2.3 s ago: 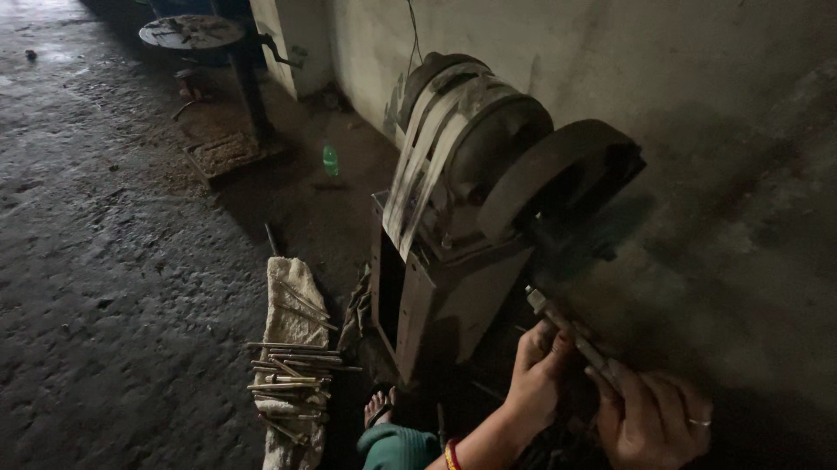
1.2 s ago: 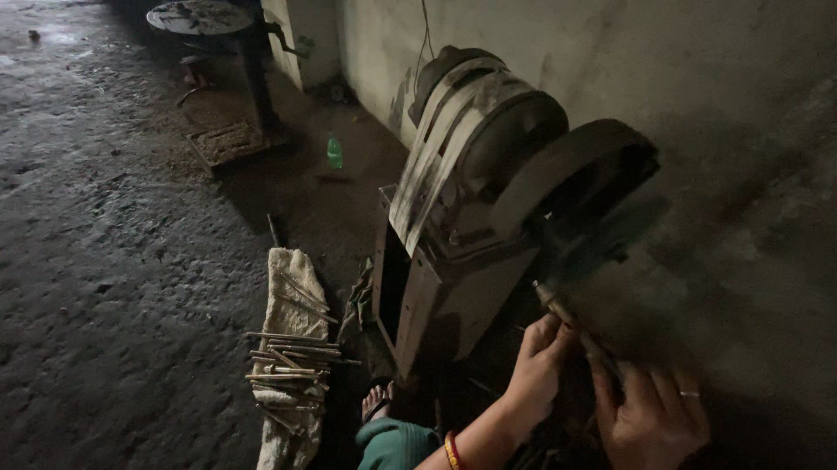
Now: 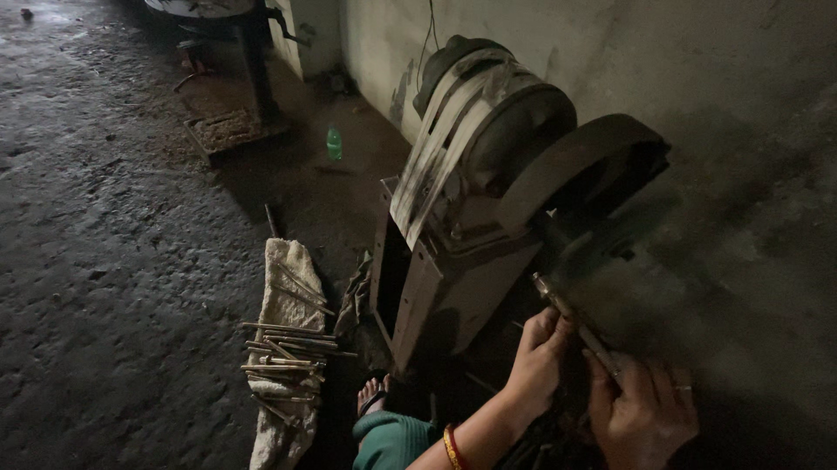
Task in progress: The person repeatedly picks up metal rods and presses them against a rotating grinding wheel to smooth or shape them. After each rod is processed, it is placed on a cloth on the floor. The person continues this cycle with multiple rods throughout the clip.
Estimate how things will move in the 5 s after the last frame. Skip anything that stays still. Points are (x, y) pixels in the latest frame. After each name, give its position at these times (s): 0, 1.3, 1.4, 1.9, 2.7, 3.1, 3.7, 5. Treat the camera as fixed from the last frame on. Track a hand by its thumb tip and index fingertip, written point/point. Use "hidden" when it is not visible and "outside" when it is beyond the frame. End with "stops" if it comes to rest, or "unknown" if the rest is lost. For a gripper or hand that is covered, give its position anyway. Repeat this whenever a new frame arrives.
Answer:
metal rod with brass nut: (577, 325) (575, 325) (575, 326) (575, 326) (571, 326) (577, 330) (534, 335) (552, 336)
left hand: (568, 310)/(589, 308) (565, 309)/(582, 319) (567, 307)/(583, 318) (565, 306)/(585, 311) (565, 312)/(584, 308) (577, 327)/(593, 317) (538, 319)/(540, 332) (551, 313)/(568, 328)
right hand: (593, 352)/(619, 369) (594, 360)/(617, 362) (591, 357)/(615, 361) (585, 352)/(606, 358) (595, 359)/(616, 353) (606, 365)/(631, 362) (528, 385)/(527, 371) (548, 384)/(539, 400)

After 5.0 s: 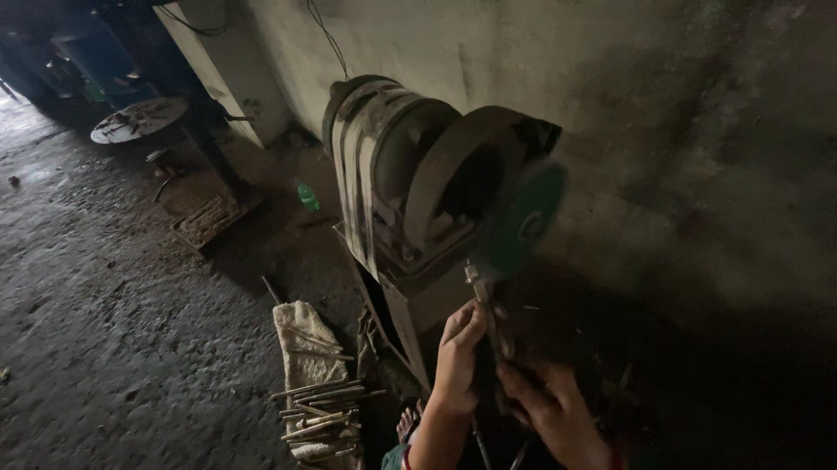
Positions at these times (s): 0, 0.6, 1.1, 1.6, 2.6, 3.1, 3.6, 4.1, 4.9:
left hand: (480, 304)/(502, 312) (484, 302)/(503, 308) (486, 301)/(497, 309) (487, 302)/(494, 316) (490, 308)/(490, 311) (493, 303)/(493, 314) (499, 308)/(496, 307) (505, 307)/(494, 307) (492, 309)/(495, 295)
right hand: (506, 369)/(504, 387) (513, 362)/(508, 386) (515, 367)/(505, 370) (495, 377)/(494, 382) (506, 382)/(506, 350) (507, 365)/(495, 367) (506, 367)/(495, 378) (512, 366)/(497, 367) (501, 372)/(494, 383)

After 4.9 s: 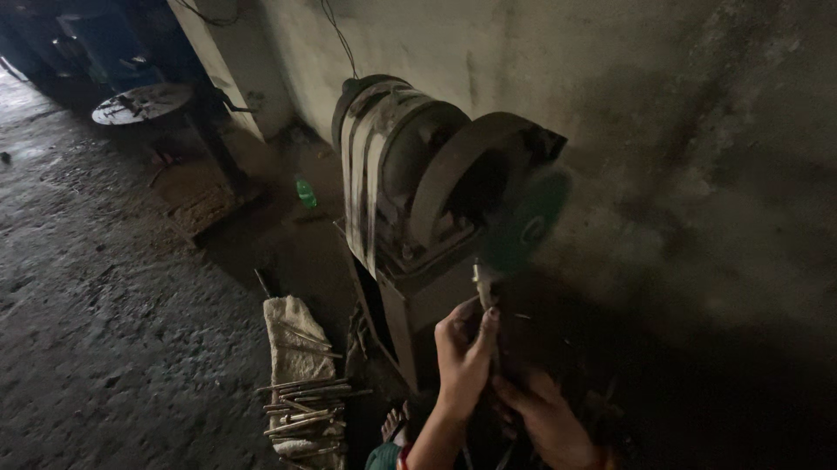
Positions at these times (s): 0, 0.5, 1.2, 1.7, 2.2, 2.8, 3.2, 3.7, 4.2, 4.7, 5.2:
metal rod with brass nut: (492, 326) (487, 323) (492, 378) outside (515, 388) (511, 300) (510, 303) (516, 301) (508, 301) (508, 302) (517, 305)
left hand: (494, 310)/(497, 297) (489, 307)/(495, 301) (496, 375)/(502, 363) outside (511, 388)/(518, 373) (515, 305)/(530, 295) (515, 309)/(527, 295) (518, 307)/(528, 286) (512, 300)/(526, 296) stops
right hand: (498, 375)/(490, 385) (497, 370)/(489, 374) (547, 384)/(538, 376) (615, 384)/(597, 386) (573, 396)/(543, 401) (556, 322)/(544, 305) (555, 323)/(547, 316) (555, 323)/(550, 316) (547, 326)/(548, 309) (537, 330)/(549, 310) (535, 327)/(550, 310)

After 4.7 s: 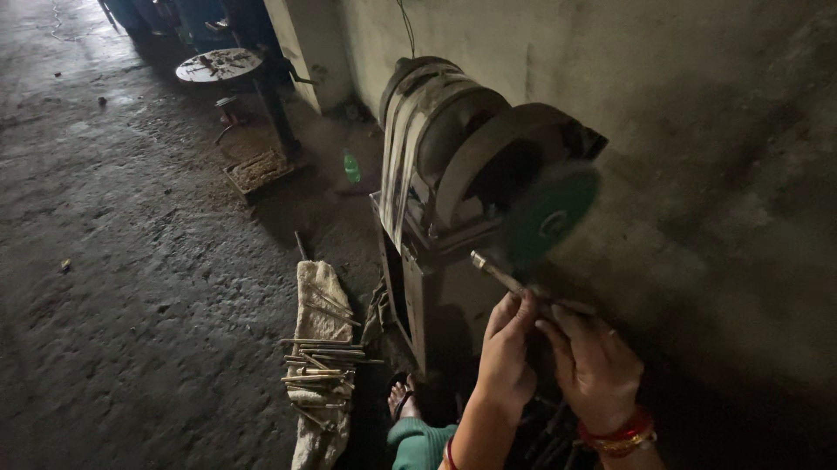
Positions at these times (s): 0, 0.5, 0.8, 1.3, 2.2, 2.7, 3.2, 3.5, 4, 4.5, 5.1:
metal rod with brass nut: (523, 292) (532, 297) (536, 299) (499, 344) (508, 370) (493, 359) (494, 302) (499, 275) (490, 268) stops
left hand: (524, 293)/(543, 287) (528, 294)/(549, 290) (533, 294)/(554, 285) (506, 370)/(507, 361) (486, 386)/(495, 366) (464, 370)/(484, 348) (448, 306)/(452, 282) (450, 254)/(446, 239) (450, 239)/(446, 225) (458, 234)/(455, 228) (456, 234)/(455, 235)
right hand: (547, 323)/(562, 306) (546, 320)/(564, 307) (550, 317)/(566, 309) (587, 327)/(585, 321) (564, 357)/(564, 347) (542, 342)/(542, 330) (544, 320)/(549, 298) (548, 310)/(556, 300) (528, 305)/(542, 292) (526, 301)/(546, 297) (530, 308)/(534, 294)

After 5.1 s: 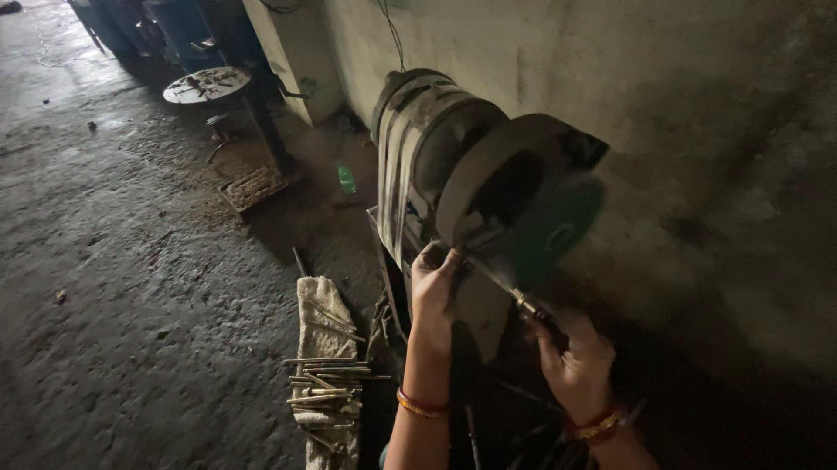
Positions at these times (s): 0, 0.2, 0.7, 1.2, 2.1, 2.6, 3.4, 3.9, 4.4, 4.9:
metal rod with brass nut: (494, 275) (497, 275) (498, 286) (495, 277) (506, 280) (501, 274) (501, 272) (512, 278) (500, 273) (507, 278)
left hand: (458, 248)/(457, 249) (459, 244)/(456, 246) (458, 250)/(458, 244) (461, 245)/(460, 241) (471, 240)/(471, 238) (462, 241)/(464, 235) (464, 242)/(467, 232) (478, 244)/(484, 244) (462, 240)/(464, 236) (471, 240)/(476, 237)
right hand: (538, 323)/(542, 308) (543, 314)/(556, 312) (543, 332)/(552, 312) (528, 319)/(546, 305) (537, 327)/(547, 311) (537, 314)/(548, 299) (527, 311)/(550, 303) (550, 318)/(573, 318) (534, 308)/(552, 299) (541, 321)/(561, 303)

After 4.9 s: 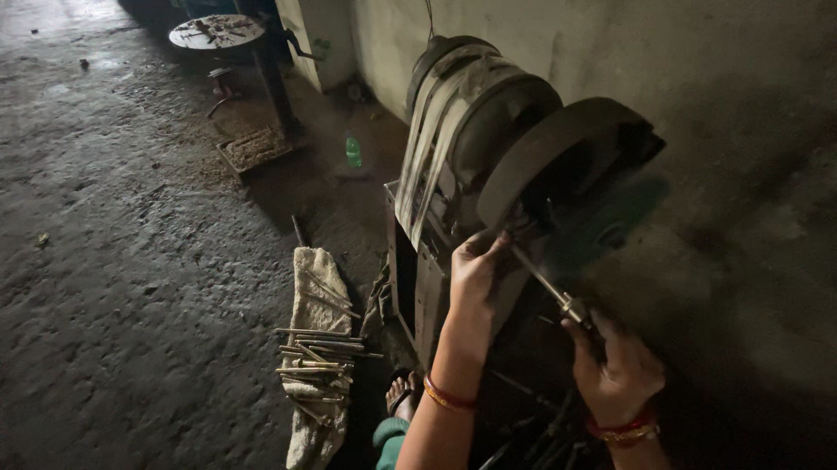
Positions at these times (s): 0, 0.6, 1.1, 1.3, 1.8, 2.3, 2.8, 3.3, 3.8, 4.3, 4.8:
right hand: (573, 324)/(596, 307) (571, 322)/(589, 309) (568, 326)/(585, 306) (567, 321)/(586, 304) (573, 320)/(597, 306) (560, 312)/(585, 305) (574, 313)/(596, 319) (572, 304)/(583, 322) (564, 320)/(588, 315) (561, 306)/(582, 297) (577, 308)/(595, 304)

